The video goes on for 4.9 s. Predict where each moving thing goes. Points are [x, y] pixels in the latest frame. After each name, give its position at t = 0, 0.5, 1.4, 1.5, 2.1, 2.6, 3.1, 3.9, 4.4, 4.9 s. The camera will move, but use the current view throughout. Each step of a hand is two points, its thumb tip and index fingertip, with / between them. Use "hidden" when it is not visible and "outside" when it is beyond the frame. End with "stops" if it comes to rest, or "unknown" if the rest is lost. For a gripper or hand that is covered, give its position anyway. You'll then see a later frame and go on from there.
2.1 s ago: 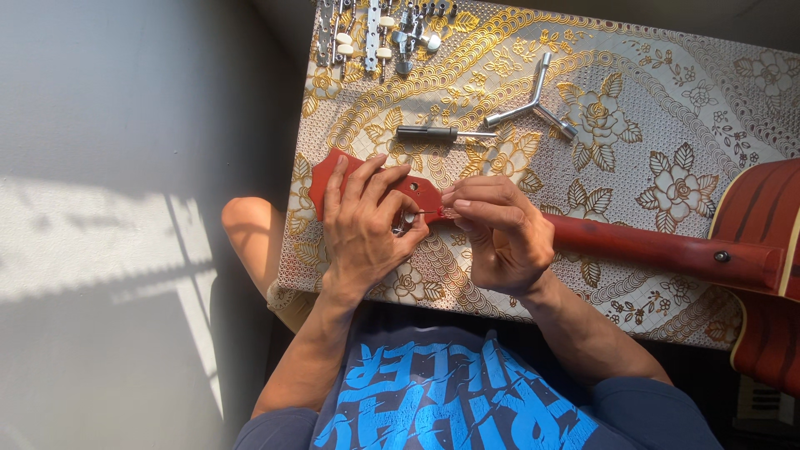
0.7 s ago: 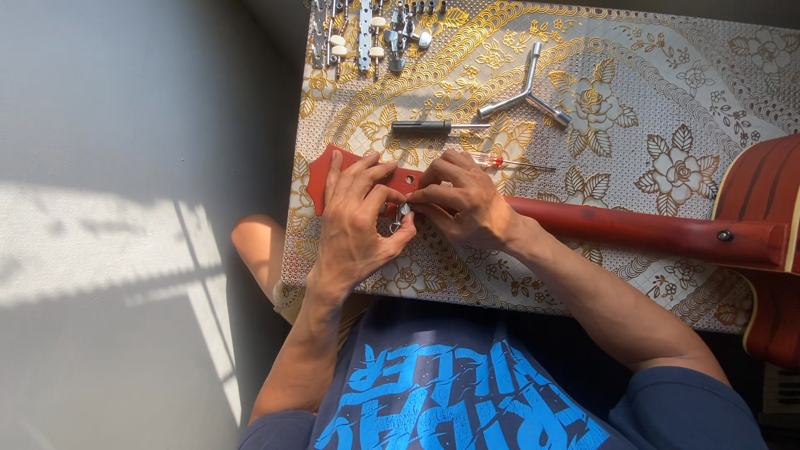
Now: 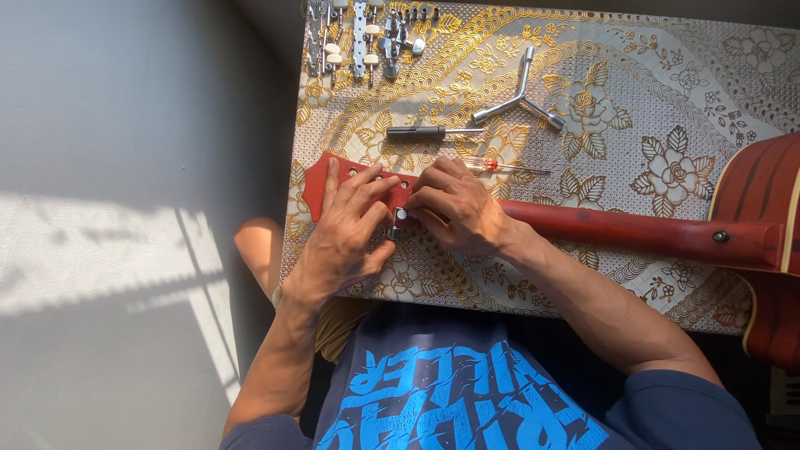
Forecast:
small screwdriver with clear and red handle: [496, 166] [496, 166] [496, 166] [496, 166] [496, 166] [496, 166] [496, 166] [496, 166] [485, 165] [404, 195]
chrome tuning peg: [398, 221] [400, 221] [405, 209] [404, 209] [407, 208] [444, 154] [435, 104] [422, 37] stops
left hand: [391, 236]/[391, 227] [404, 236]/[395, 229] [400, 212]/[401, 196] [398, 212]/[402, 195] [402, 213]/[406, 199] [409, 215]/[403, 194] [398, 214]/[393, 202] [375, 215]/[373, 196] [374, 219]/[372, 198] [381, 213]/[372, 204]
right hand: [409, 211]/[408, 208] [401, 221]/[405, 207] [409, 213]/[412, 200] [411, 210]/[413, 201] [417, 209]/[415, 209] [450, 152]/[452, 150] [433, 22]/[429, 34] [435, 32]/[437, 36] [463, 172]/[467, 162] [384, 201]/[383, 190]

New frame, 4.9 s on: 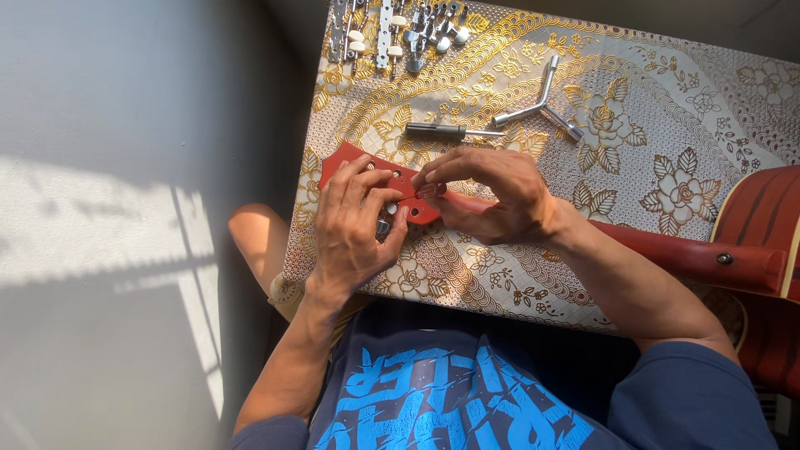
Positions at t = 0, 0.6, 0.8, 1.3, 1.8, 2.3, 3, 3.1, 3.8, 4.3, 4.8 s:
small screwdriver with clear and red handle: [434, 191] [433, 193] [424, 200] [415, 208] [418, 201] [413, 200] [407, 204] [409, 204] stops
right hand: [423, 197]/[424, 185] [424, 196]/[427, 185] [419, 205]/[415, 194] [409, 220]/[410, 208] [412, 205]/[417, 193] [411, 203]/[412, 193] [411, 213]/[405, 207] [412, 211]/[408, 203] [413, 194]/[410, 184] [417, 207]/[412, 193] [414, 206]/[405, 201]

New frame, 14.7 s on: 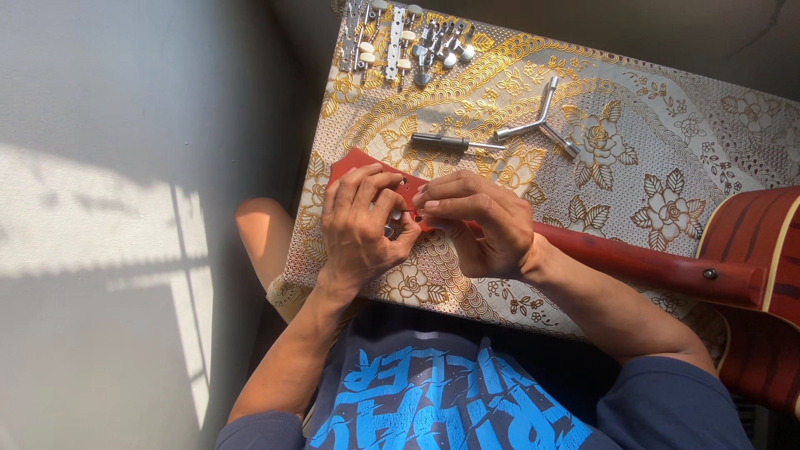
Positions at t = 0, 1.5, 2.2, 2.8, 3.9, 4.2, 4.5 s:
right hand: [427, 219]/[418, 211] [427, 219]/[422, 211] [433, 220]/[427, 206] [438, 217]/[428, 211] [434, 205]/[431, 194] [433, 213]/[431, 198] [437, 205]/[437, 192]

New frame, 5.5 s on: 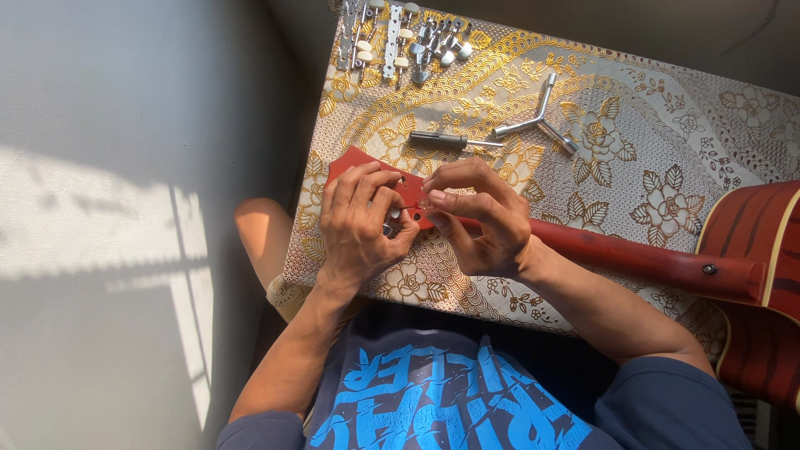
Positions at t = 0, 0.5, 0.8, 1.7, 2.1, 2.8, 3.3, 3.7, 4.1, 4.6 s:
small screwdriver with clear and red handle: [426, 205] [429, 206] [427, 208] [422, 204] [424, 212] [422, 210] [451, 192] [467, 182] [481, 173] [481, 173]
left hand: [399, 213]/[397, 210] [398, 213]/[398, 210] [399, 214]/[398, 211] [400, 212]/[398, 211] [399, 214]/[398, 211] [399, 215]/[398, 212] [402, 214]/[399, 207] [393, 220]/[395, 184] stops
right hand: [428, 211]/[427, 196] [436, 210]/[426, 202] [427, 213]/[424, 205] [426, 209]/[423, 201] [421, 227]/[425, 212] [433, 213]/[416, 208] [448, 157]/[448, 156] [425, 193]/[425, 186] [398, 218]/[399, 208] [405, 214]/[401, 207]

